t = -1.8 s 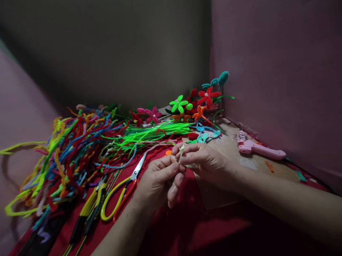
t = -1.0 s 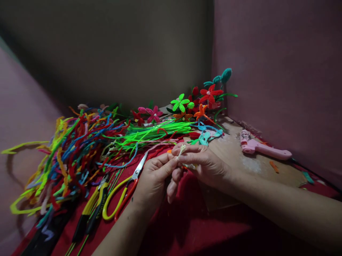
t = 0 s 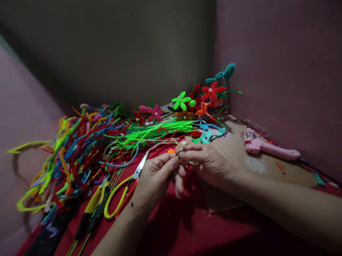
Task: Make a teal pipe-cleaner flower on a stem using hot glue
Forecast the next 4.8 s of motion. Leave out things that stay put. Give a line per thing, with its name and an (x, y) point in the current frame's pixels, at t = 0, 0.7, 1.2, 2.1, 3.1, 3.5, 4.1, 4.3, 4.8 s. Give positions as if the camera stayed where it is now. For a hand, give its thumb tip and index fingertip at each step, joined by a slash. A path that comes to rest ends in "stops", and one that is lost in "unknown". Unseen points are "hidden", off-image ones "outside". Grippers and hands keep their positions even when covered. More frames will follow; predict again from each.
left hand: (181, 160)/(186, 171) (184, 162)/(185, 166) (178, 158)/(179, 165) (181, 160)/(184, 165) (181, 161)/(181, 174) (183, 164)/(183, 166) stops
right hand: (180, 158)/(180, 158) (181, 155)/(182, 158) (179, 157)/(179, 163) (181, 158)/(181, 159) (180, 159)/(173, 156) (182, 157)/(179, 158) (181, 157)/(178, 161) (180, 157)/(176, 161) (181, 157)/(179, 162)

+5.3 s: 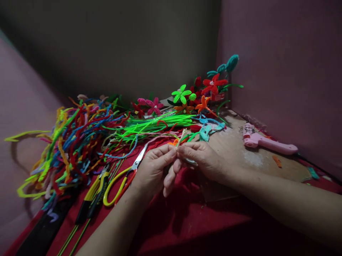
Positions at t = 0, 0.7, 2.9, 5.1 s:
thin flower stem with cream stamens: (177, 148) (157, 179) (162, 171) (152, 186)
scissors with yellow and red handles: (128, 175) (128, 175) (136, 230) (122, 179)
left hand: (178, 150)/(179, 162) (162, 172)/(165, 186) (152, 250)/outside (122, 184)/(124, 181)
right hand: (178, 148)/(180, 163) (165, 170)/(168, 180) (170, 165)/(168, 170) (174, 163)/(172, 170)

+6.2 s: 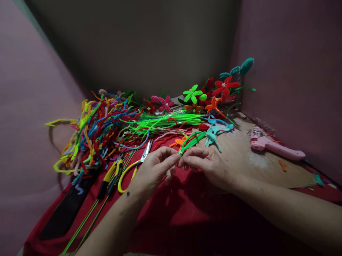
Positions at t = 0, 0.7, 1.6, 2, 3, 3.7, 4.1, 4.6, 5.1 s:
thin flower stem with cream stamens: (178, 157) (181, 157) (179, 160) (176, 164) (184, 149) (189, 144) (189, 149) (189, 149) (185, 158)
tape roll with white perforated core: hidden hidden (209, 171) (238, 171) hidden hidden hidden hidden (228, 160)
left hand: (181, 155)/(180, 160) (187, 159)/(185, 162) (192, 161)/(189, 169) (194, 171)/(194, 171) (189, 153)/(185, 158) (192, 148)/(192, 154) (193, 151)/(194, 156) (191, 151)/(191, 154) (186, 144)/(186, 147)
right hand: (185, 159)/(182, 167) (189, 163)/(186, 170) (196, 172)/(194, 158) (222, 171)/(222, 165) (189, 149)/(187, 145) (190, 136)/(192, 141) (190, 140)/(191, 147) (187, 143)/(193, 151) (184, 151)/(191, 158)

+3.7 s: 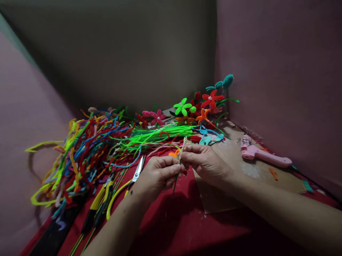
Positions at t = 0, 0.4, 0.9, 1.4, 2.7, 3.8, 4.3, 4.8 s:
thin flower stem with cream stamens: (180, 162) (180, 167) (181, 167) (178, 177) (177, 151) (173, 153) (172, 150) (166, 147)
teal pipe-cleaner petal: hidden hidden hidden hidden (199, 140) (190, 147) (189, 143) (181, 139)
pink hot glue gun: (259, 154) (259, 154) (259, 154) (259, 154) (259, 154) (259, 154) (252, 148) (253, 149)
left hand: (184, 167)/(184, 173) (184, 169)/(187, 174) (183, 168)/(183, 171) (178, 162)/(179, 163) (191, 152)/(187, 154) (187, 155)/(183, 159) (186, 151)/(183, 155) (178, 146)/(176, 148)
right hand: (180, 154)/(183, 159) (180, 158)/(182, 164) (178, 161)/(185, 169) (175, 169)/(184, 176) (191, 147)/(194, 134) (194, 144)/(194, 150) (262, 154)/(253, 140) (259, 155)/(253, 140)

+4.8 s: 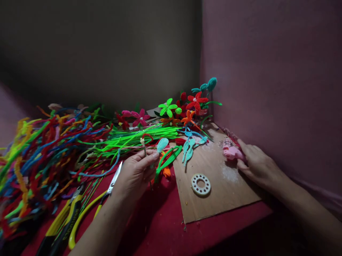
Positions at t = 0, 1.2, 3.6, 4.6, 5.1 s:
thin flower stem with cream stamens: (145, 154) (132, 155) (134, 152) stops
teal pipe-cleaner petal: (162, 144) (147, 138) (151, 142) stops
pink hot glue gun: (233, 152) (254, 144) (184, 154) hidden hidden
left hand: (159, 153)/(157, 155) (143, 151)/(142, 149) (149, 152)/(150, 155) (149, 151)/(150, 153) (150, 152)/(152, 153)
right hand: (239, 158)/(233, 143) (258, 149)/(246, 144) (193, 165)/(176, 149) unknown

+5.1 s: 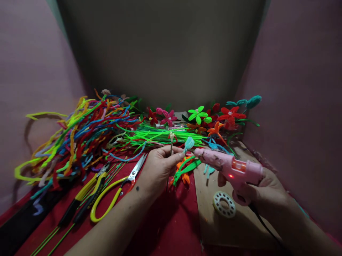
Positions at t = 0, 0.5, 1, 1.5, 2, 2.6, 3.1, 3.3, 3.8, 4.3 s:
thin flower stem with cream stamens: (172, 148) (167, 149) (172, 150) (181, 155) (194, 169) (202, 174) (208, 175) (212, 176) (215, 177) (216, 176)
teal pipe-cleaner petal: (189, 144) (186, 140) (192, 140) (202, 150) (224, 173) (225, 175) (226, 182) (227, 182) stops
pink hot glue gun: hidden hidden (270, 193) (272, 187) (306, 207) stops
left hand: (186, 153)/(185, 154) (184, 150)/(181, 152) (187, 153)/(184, 153) (196, 161)/(192, 162) (210, 178)/(206, 181) (209, 175)/(215, 188) (210, 178)/(218, 193) (211, 180)/(218, 196) (216, 182)/(225, 195) (215, 189)/(225, 179)

